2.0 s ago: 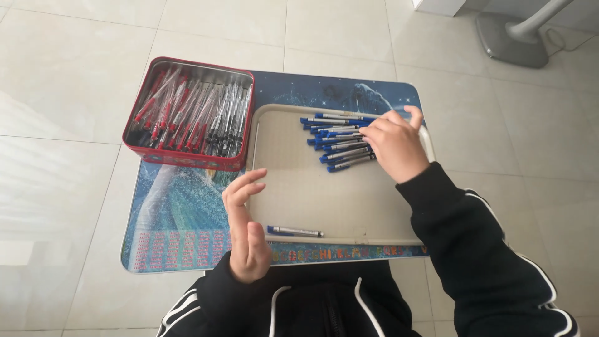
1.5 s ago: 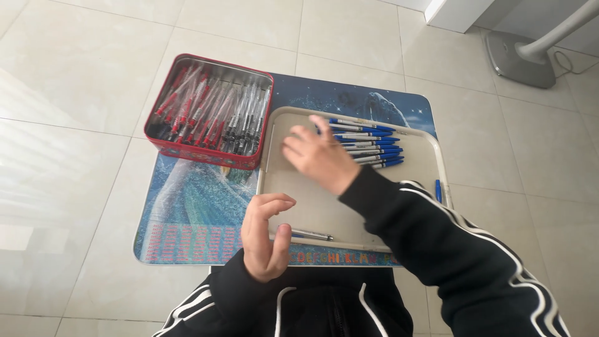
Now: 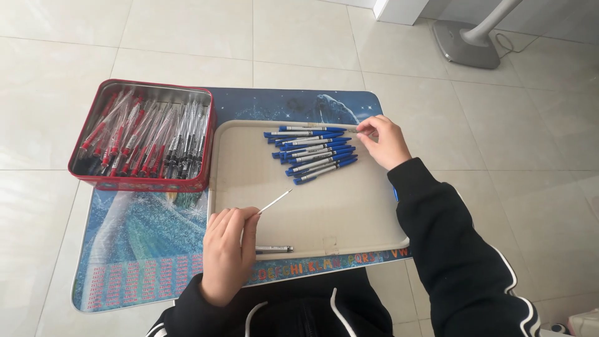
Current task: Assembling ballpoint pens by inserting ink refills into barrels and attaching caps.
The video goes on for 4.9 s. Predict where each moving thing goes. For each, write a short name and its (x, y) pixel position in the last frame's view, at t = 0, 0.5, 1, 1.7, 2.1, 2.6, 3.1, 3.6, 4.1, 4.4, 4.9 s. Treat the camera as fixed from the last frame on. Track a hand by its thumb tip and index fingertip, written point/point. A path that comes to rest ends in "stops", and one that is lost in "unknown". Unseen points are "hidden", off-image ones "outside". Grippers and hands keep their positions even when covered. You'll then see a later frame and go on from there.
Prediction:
thin white ink refill: (274, 202) (275, 205) (304, 234) (307, 243) (303, 240) (297, 230) (298, 231) (298, 231) (298, 230) (301, 236) (324, 201)
small metal pen spring: (353, 132) (342, 174) (326, 233) (322, 236) (320, 238) (312, 227) (312, 229) (313, 229) (311, 228) hidden hidden
blue pen grip tip: (395, 195) (395, 195) (395, 195) (395, 195) (392, 178) (340, 219) (334, 226) (335, 226) (329, 227) (319, 234) (352, 207)
left hand: (254, 217)/(257, 219) (255, 220)/(259, 221) (283, 235)/(285, 234) (297, 241)/(297, 242) (291, 239)/(291, 239) (286, 230)/(287, 232) (288, 232)/(288, 232) (289, 232)/(288, 233) (288, 231)/(288, 231) (292, 236)/(292, 236) (268, 247)/(266, 237)
right hand: (361, 135)/(358, 133) (374, 142)/(369, 142) (330, 234)/(327, 231) (315, 247)/(315, 241) (390, 183)/(395, 178) (339, 221)/(336, 218) (335, 226)/(332, 224) (336, 227)/(332, 223) (330, 228)/(324, 226) (321, 236)/(315, 233) (350, 211)/(346, 203)

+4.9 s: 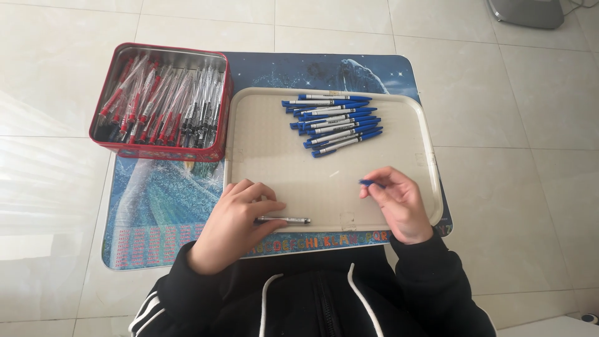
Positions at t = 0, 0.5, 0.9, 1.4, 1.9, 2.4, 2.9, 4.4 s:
white pen barrel with blue clicker: (281, 220) (279, 195) (300, 200) (307, 206) (308, 204) (308, 205) (311, 206) (264, 205)
thin white ink refill: (343, 176) (335, 188) (325, 197) hidden hidden hidden hidden hidden
blue pen grip tip: (373, 183) (361, 187) (348, 193) (344, 203) (342, 202) (341, 202) (342, 206) (314, 219)
left hand: (283, 221)/(282, 211) (280, 197)/(284, 192) (295, 202)/(298, 198) (303, 209)/(304, 205) (302, 206)/(304, 204) (303, 207)/(303, 203) (305, 208)/(306, 205) (226, 190)/(265, 195)
right hand: (371, 187)/(366, 180) (357, 191)/(351, 184) (342, 198)/(337, 189) (333, 208)/(328, 200) (335, 209)/(332, 191) (333, 215)/(330, 194) (334, 207)/(328, 211) (369, 197)/(343, 186)

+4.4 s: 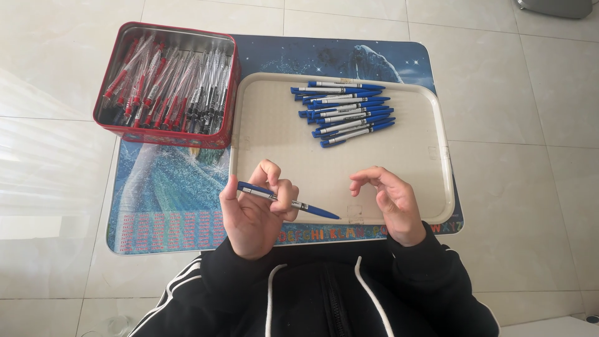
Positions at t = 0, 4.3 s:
left hand: (232, 179)/(272, 185) (122, 80)/(106, 78)

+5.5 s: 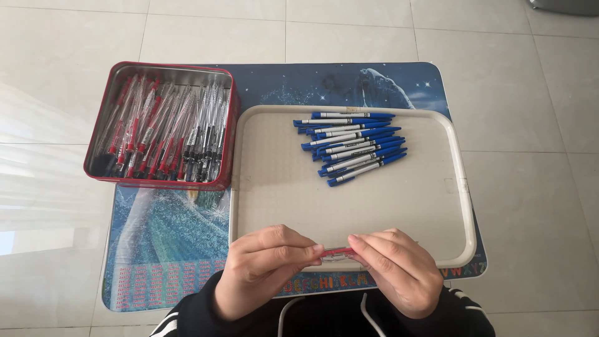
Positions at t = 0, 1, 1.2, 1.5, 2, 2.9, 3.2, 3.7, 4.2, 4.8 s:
clear pen barrel: (350, 253) (353, 236) (354, 239) (369, 241) (409, 241) (457, 132) (461, 196) (455, 203) (456, 214) (465, 224)
red pen plunger: (329, 253) (260, 169) (255, 151) (258, 147) stops
thin red ink refill: hidden hidden hidden (323, 235) (316, 226) (296, 244) (298, 243) (300, 246) (295, 267) (295, 267)
left hand: (314, 257)/(321, 252) (245, 197)/(251, 202) (244, 189)/(260, 171) (321, 246)/(331, 225) (293, 238)/(303, 224) (278, 249)/(284, 240) (279, 249)/(285, 243) (280, 255)/(285, 253) (225, 237)/(231, 239) (119, 134)/(112, 144)
right hand: (349, 247)/(353, 238) (378, 225)/(363, 220) (376, 226)/(354, 226) (355, 231)/(350, 235) (412, 221)/(405, 216) (439, 137)/(457, 126) (459, 204)/(455, 186) (444, 198)/(461, 183) (454, 209)/(472, 195) (425, 221)/(433, 204)

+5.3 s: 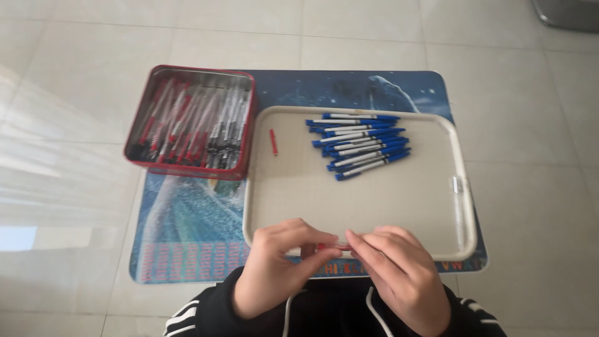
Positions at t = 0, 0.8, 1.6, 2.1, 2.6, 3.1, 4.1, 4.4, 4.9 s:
clear pen barrel: (346, 247) (363, 238) (370, 232) (380, 235) (370, 232) (362, 224) (452, 132) (442, 187) (438, 199)
red pen plunger: (324, 247) (339, 248) (315, 236) (267, 151) stops
thin red ink refill: hidden hidden hidden hidden (338, 228) (326, 222) (304, 228) (308, 230) (305, 237)
left hand: (339, 257)/(336, 243) (330, 252)/(331, 243) (299, 236)/(298, 241) (254, 179)/(264, 172) (320, 234)/(329, 230) (295, 229)/(304, 228) (289, 232)/(289, 230) (292, 234)/(293, 232) (289, 239)/(291, 238)
right hand: (356, 256)/(350, 236) (358, 255)/(359, 240) (367, 243)/(368, 234) (379, 233)/(373, 229) (358, 225)/(355, 232) (393, 222)/(391, 212) (454, 142)/(453, 134) (449, 206)/(442, 186) (439, 211)/(445, 199)

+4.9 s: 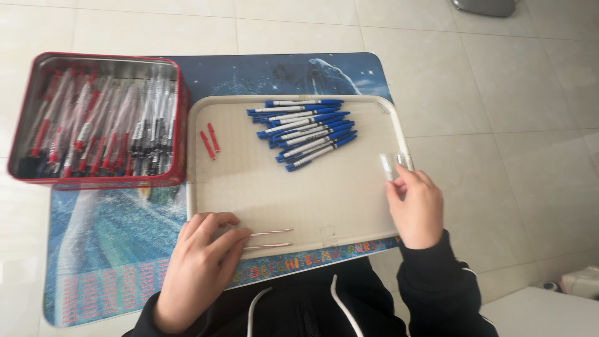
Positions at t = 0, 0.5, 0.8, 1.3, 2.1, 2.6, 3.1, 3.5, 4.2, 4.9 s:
clear pen barrel: (390, 175) (390, 184) (406, 191) stops
clear pen barrel: hidden hidden hidden (38, 96) (348, 238) (352, 243) (347, 214) (368, 204) (379, 220) (442, 230)
red pen plunger: hidden hidden hidden hidden (300, 251) (295, 251) (296, 266) (236, 172) (210, 146) (210, 146)
thin red ink refill: hidden hidden hidden hidden hidden hidden hidden (334, 220) (321, 229) (308, 236)
left hand: (245, 238)/(248, 236) (105, 200)/(119, 188) (79, 149)/(56, 155) (35, 152)/(40, 167) (292, 263)/(287, 257) (289, 256)/(282, 256) (287, 288)/(272, 283) (240, 197)/(225, 205) (298, 243)/(306, 232) (275, 244)/(282, 244)
right hand: (391, 186)/(395, 174) (396, 181)/(408, 161) (374, 194)/(383, 170) (363, 202)/(368, 178) (329, 249)/(321, 241) (328, 252)/(322, 244) (349, 219)/(341, 218) (364, 212)/(355, 210) (349, 229)/(342, 225) (406, 232)/(400, 224)

